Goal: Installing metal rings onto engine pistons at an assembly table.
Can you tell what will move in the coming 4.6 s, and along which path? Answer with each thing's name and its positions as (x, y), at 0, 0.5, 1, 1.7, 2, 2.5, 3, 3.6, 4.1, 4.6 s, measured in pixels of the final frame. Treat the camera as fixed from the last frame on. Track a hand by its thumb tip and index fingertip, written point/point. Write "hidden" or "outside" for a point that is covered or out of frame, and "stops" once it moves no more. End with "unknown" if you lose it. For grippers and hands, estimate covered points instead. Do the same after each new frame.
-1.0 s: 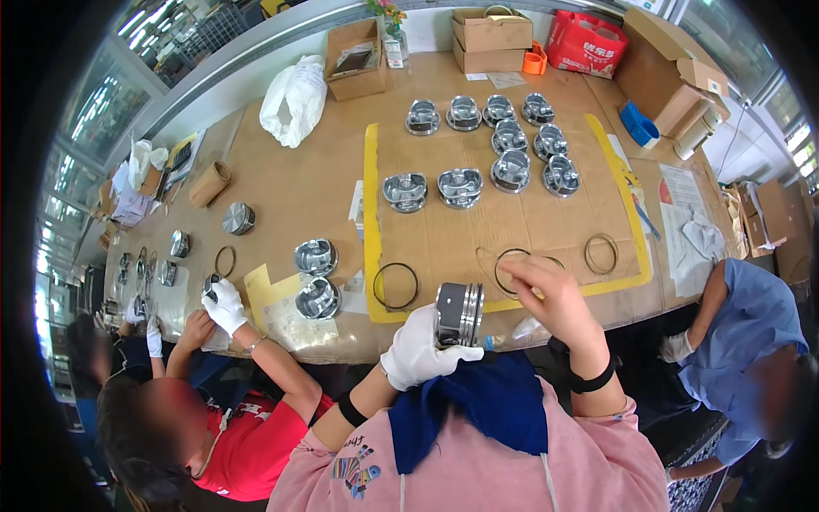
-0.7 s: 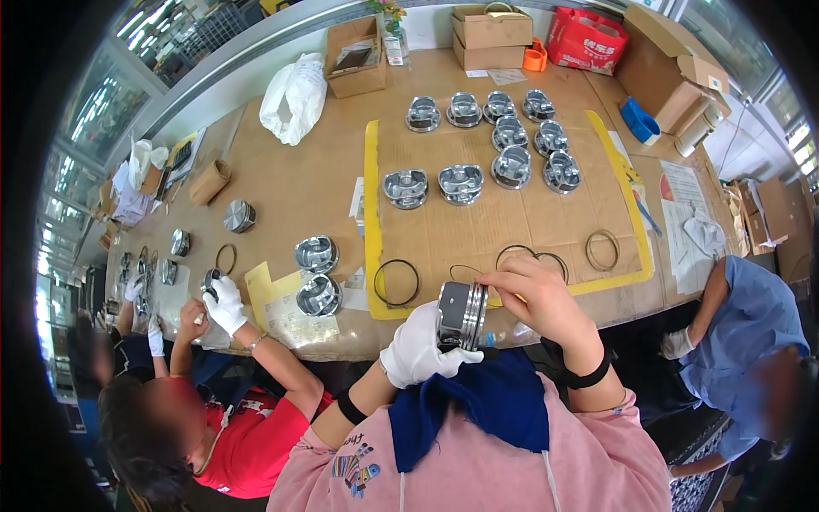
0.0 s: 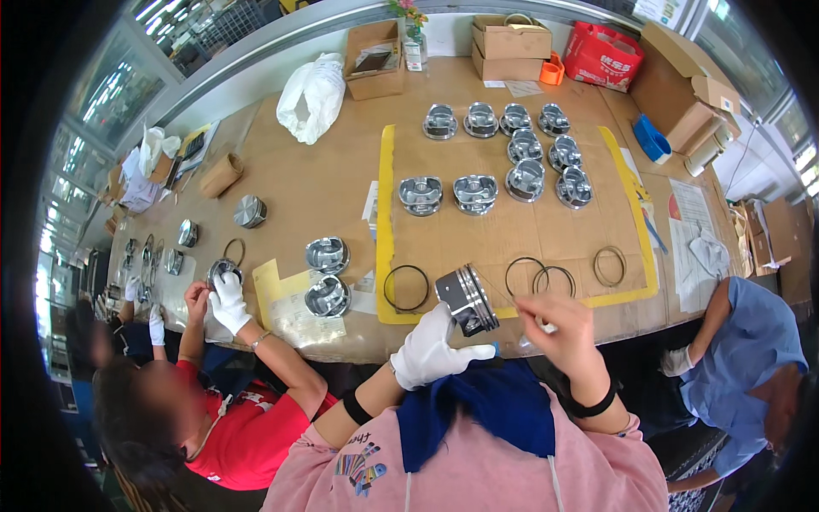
silver engine piston with dark skirt: (466, 301) (463, 298) (462, 301) (457, 308) (469, 319) (467, 316) (461, 298) (462, 298) (466, 312) (476, 333)
thin metal piston ring: (494, 297) (498, 316) (496, 320) (496, 291) (484, 298) (488, 291) (486, 308) (484, 305) (489, 308) (494, 332)
left hand: (492, 352)/(478, 308) (491, 354)/(482, 309) (495, 349)/(478, 316) (489, 342)/(466, 326) (491, 361)/(477, 324) (494, 357)/(476, 328) (493, 349)/(480, 316) (492, 349)/(483, 318) (493, 347)/(473, 332) (488, 379)/(484, 341)
right hand: (524, 317)/(517, 302) (500, 332)/(497, 322) (494, 342)/(500, 336) (529, 306)/(530, 295) (508, 303)/(493, 283) (515, 299)/(502, 277) (498, 334)/(492, 321) (497, 335)/(493, 321) (501, 299)/(504, 285) (506, 304)/(507, 298)

